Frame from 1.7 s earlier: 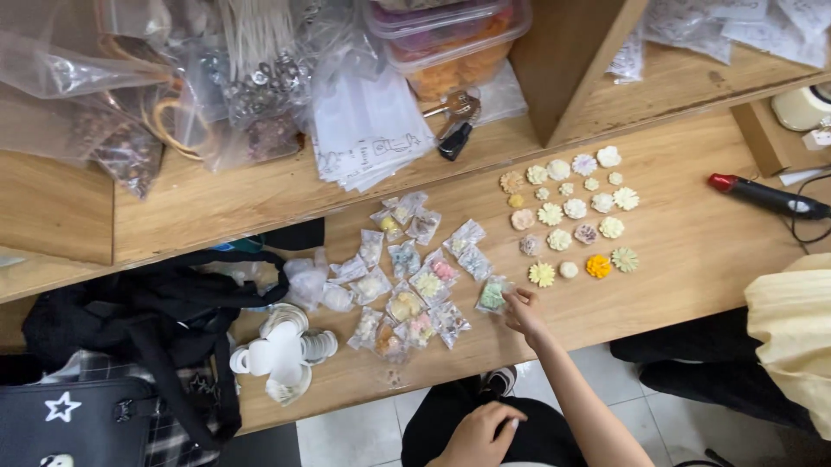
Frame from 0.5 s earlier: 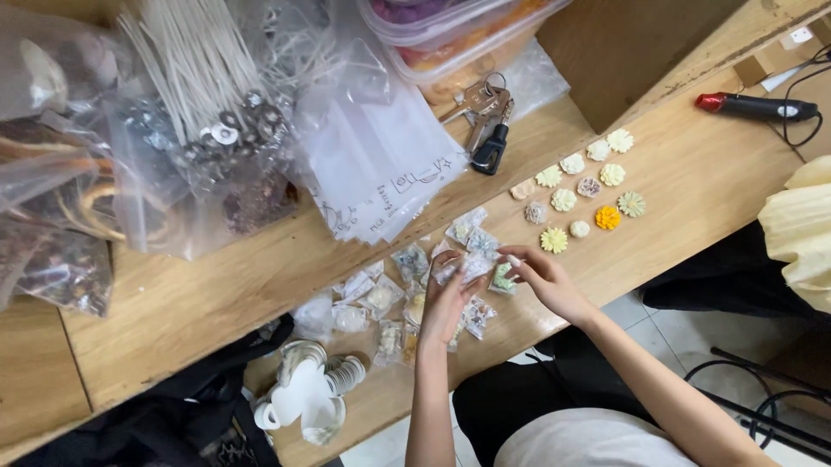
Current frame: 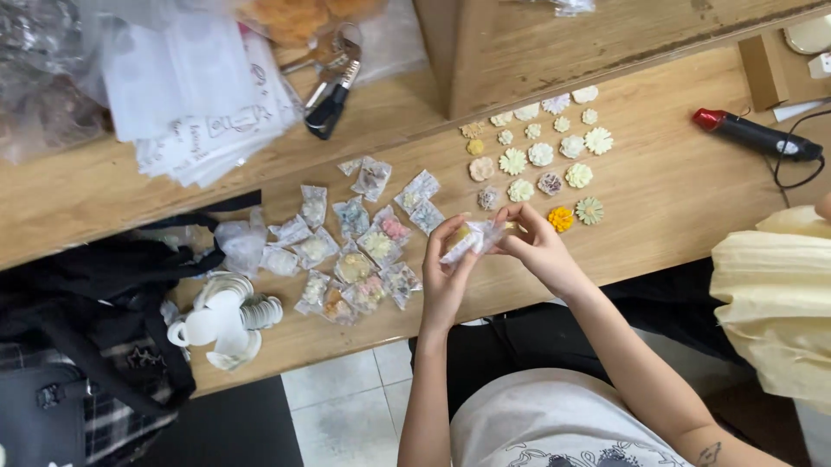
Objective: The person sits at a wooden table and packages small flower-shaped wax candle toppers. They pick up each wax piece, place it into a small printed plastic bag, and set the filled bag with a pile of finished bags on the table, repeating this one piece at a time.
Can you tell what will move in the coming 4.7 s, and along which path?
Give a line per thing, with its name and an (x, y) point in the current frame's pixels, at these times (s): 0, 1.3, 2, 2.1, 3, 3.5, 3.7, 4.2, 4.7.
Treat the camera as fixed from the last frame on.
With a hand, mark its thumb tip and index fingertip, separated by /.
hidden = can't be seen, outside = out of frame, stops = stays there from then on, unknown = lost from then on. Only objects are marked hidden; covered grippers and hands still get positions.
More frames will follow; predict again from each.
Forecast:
small printed plastic bag: (470, 240) (494, 257) (477, 248) (475, 248) (491, 271) (477, 288) (424, 307) (418, 326) (423, 317)
olive-yellow wax piece: (461, 235) hidden (452, 234) (448, 236) (473, 266) (462, 286) (462, 285) (481, 169) (555, 154)
left hand: (474, 246)/(457, 217) (484, 270)/(460, 245) (464, 256)/(449, 222) (462, 254)/(441, 219) (456, 277)/(457, 260) (449, 301)/(451, 286) (403, 325)/(405, 311) (393, 340)/(397, 326) (398, 328)/(403, 315)
right hand: (499, 239)/(496, 222) (537, 233)/(552, 211) (514, 271)/(530, 253) (511, 279)/(516, 261) (493, 289)/(478, 259) (480, 298)/(467, 282) (477, 293)/(462, 279) (477, 183)/(480, 172) (548, 166)/(556, 143)

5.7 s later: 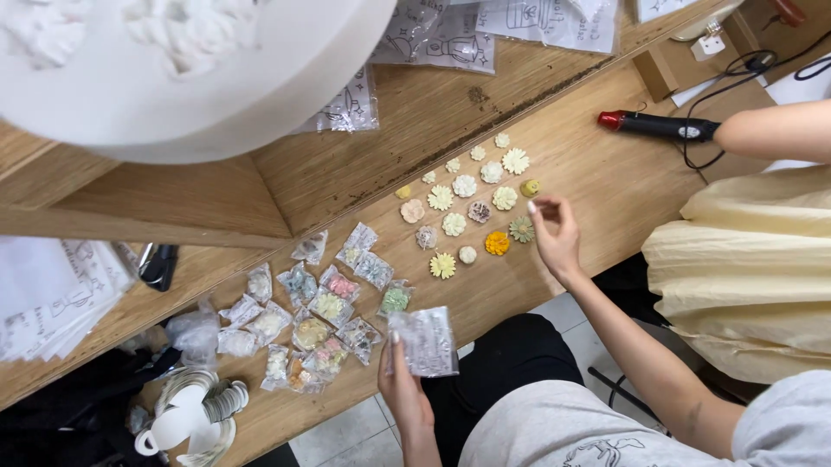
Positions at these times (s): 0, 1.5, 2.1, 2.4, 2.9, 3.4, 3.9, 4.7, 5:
small printed plastic bag: (422, 342) (402, 347) (397, 372) (400, 353) hidden hidden hidden hidden hidden
left hand: (395, 341)/(399, 330) (387, 353)/(365, 317) (357, 332)/(364, 342) (364, 367)/(352, 332) (368, 382)/(371, 361) (368, 386)/(371, 370) (364, 369)/(366, 360) outside outside
right hand: (530, 212)/(538, 198) (422, 310)/(399, 300) (389, 346)/(389, 334) (441, 330)/(419, 314) (454, 53)/(428, 33) (384, 311)/(368, 293) (371, 338)/(365, 317) (397, 365)/(395, 339) (388, 367)/(386, 340)

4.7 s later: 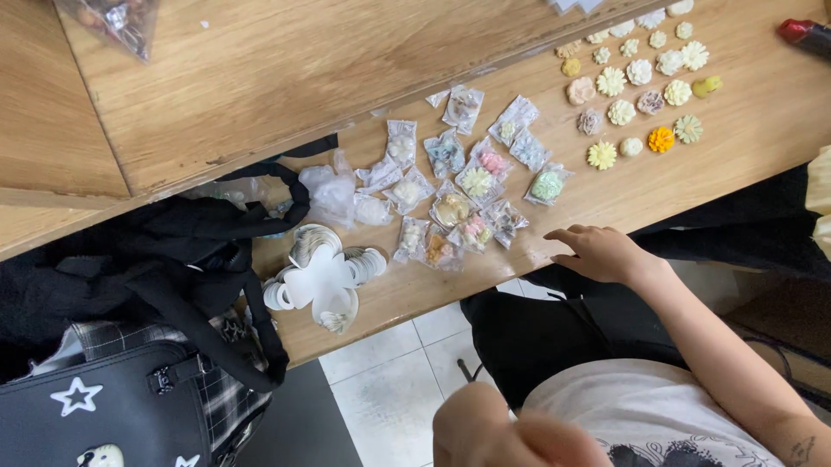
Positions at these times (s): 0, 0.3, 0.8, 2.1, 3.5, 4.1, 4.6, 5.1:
small printed plastic bag: (401, 141) (401, 141) (401, 141) (397, 109) (658, 207) (617, 218) (620, 207) (648, 189)
white wax flower with wick: (400, 147) (400, 147) (400, 147) (392, 116) (639, 218) (613, 225) (627, 213) (665, 190)
left hand: (506, 415)/(521, 414) (548, 405)/(536, 392) (411, 163)/(398, 147) (399, 117)/(379, 115) (640, 225)/(613, 205) (604, 230)/(582, 216) (611, 217)/(596, 199) (634, 199)/(620, 181)
right hand: (556, 260)/(547, 235) (548, 261)/(539, 235) (552, 259)/(552, 235) (560, 261)/(563, 237) (685, 200)/(682, 189) (660, 208)/(632, 202) (650, 215)/(635, 213) (656, 204)/(639, 192)

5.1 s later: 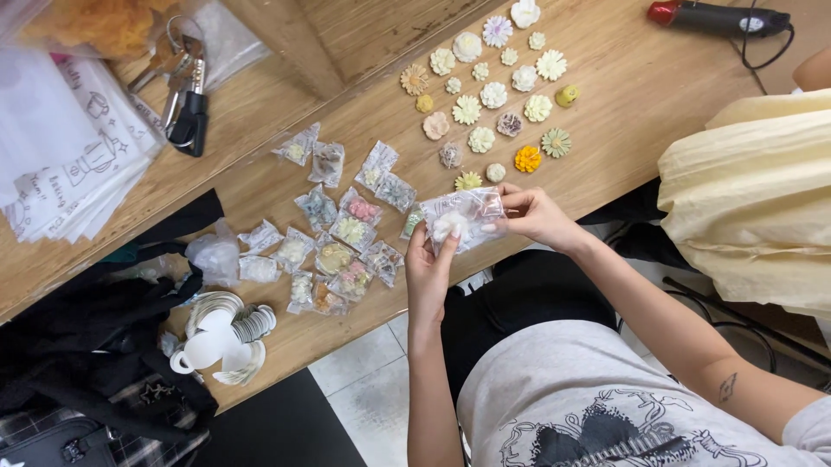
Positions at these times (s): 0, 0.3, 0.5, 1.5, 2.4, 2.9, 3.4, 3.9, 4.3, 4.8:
small printed plastic bag: (464, 219) (477, 213) (486, 217) (452, 236) (429, 210) (403, 235) (419, 247) (491, 220) (587, 148) hidden
white wax flower with wick: (449, 228) (471, 219) (482, 219) (568, 137) (593, 142) stops
left hand: (455, 230)/(447, 212) (450, 220)/(462, 208) (457, 222)/(470, 213) (427, 244)/(437, 238) (444, 234)/(403, 203) (407, 272)/(357, 227) (426, 280)/(373, 227) (490, 256)/(449, 189) (499, 235)/(468, 178) (471, 282)/(442, 254)
right hand: (490, 226)/(478, 215) (492, 217)/(484, 210) (496, 218)/(487, 213) (574, 138)/(575, 145) (465, 201)/(454, 184) (438, 222)/(437, 224) (424, 200)/(434, 214) (513, 190)/(513, 168) (651, 133)/(632, 128) outside

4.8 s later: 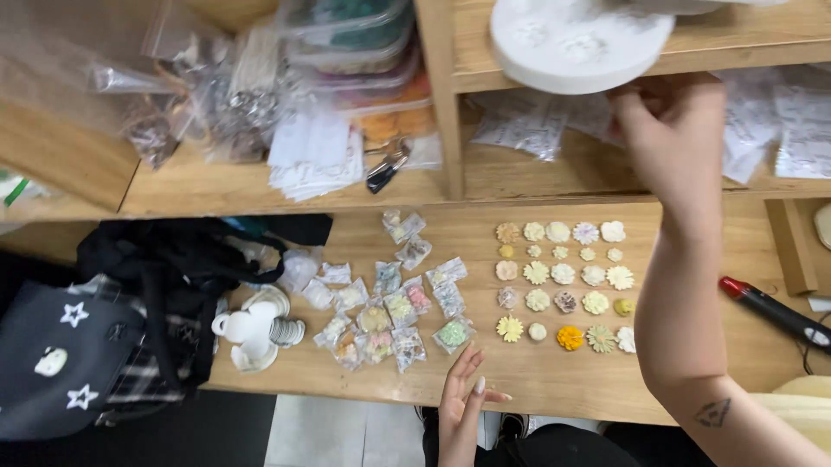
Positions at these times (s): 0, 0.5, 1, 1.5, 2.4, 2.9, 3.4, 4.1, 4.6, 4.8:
small printed plastic bag: (318, 294) (318, 294) (318, 294) (330, 300) (345, 305) (418, 332) (513, 344) (606, 364) (649, 354) (663, 354)
round white wax flower: (319, 296) (319, 296) (319, 296) (329, 299) (357, 307) (412, 325) hidden hidden (609, 338) (623, 334)
left hand: (479, 381)/(468, 348) (354, 438)/(373, 429) (304, 364)/(335, 365) (352, 303)/(331, 301) (353, 312)/(365, 287) (413, 342)/(412, 304) (511, 348)/(493, 324) (557, 364)/(563, 336) (603, 332)/(616, 302) (645, 338)/(633, 285)
right hand: (617, 85)/(610, 74) (486, 377)/(469, 365) (435, 377)/(425, 358) (415, 376)/(414, 355) (359, 335)/(373, 296) (452, 334)/(463, 303) (538, 362)/(541, 333) (638, 379)/(641, 365) (673, 388)/(706, 381) (667, 383)/(683, 362)

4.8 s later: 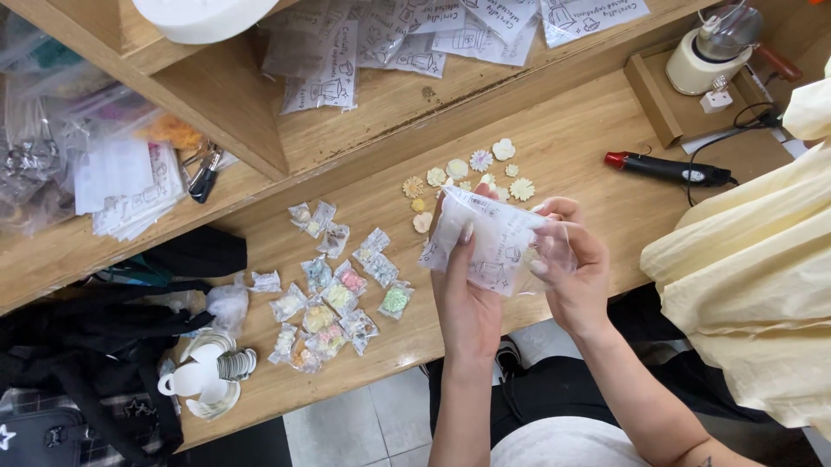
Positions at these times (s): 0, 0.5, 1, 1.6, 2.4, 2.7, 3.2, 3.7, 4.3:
small printed plastic bag: (488, 241) (487, 246) (448, 346) (383, 370) (380, 363) (395, 334) (394, 320) (401, 297) (411, 282)
round white wax flower: (461, 239) (473, 243) (448, 349) (459, 322) (444, 292) (427, 293) hidden hidden hidden
left hand: (469, 235)/(456, 190) (454, 238)/(465, 205) (411, 346)/(430, 329) (352, 371)/(362, 353) (346, 349)/(362, 342) (373, 313)/(383, 318) (363, 293)/(371, 297) (371, 278)/(378, 296) (386, 273)/(383, 246)
right hand: (526, 263)/(531, 237) (476, 280)/(490, 219) (456, 366)/(447, 319) (465, 344)/(458, 311) (446, 306)/(456, 287) (408, 316)/(407, 307) (406, 294)/(412, 289) (418, 261)/(422, 266) (431, 294)/(438, 262)

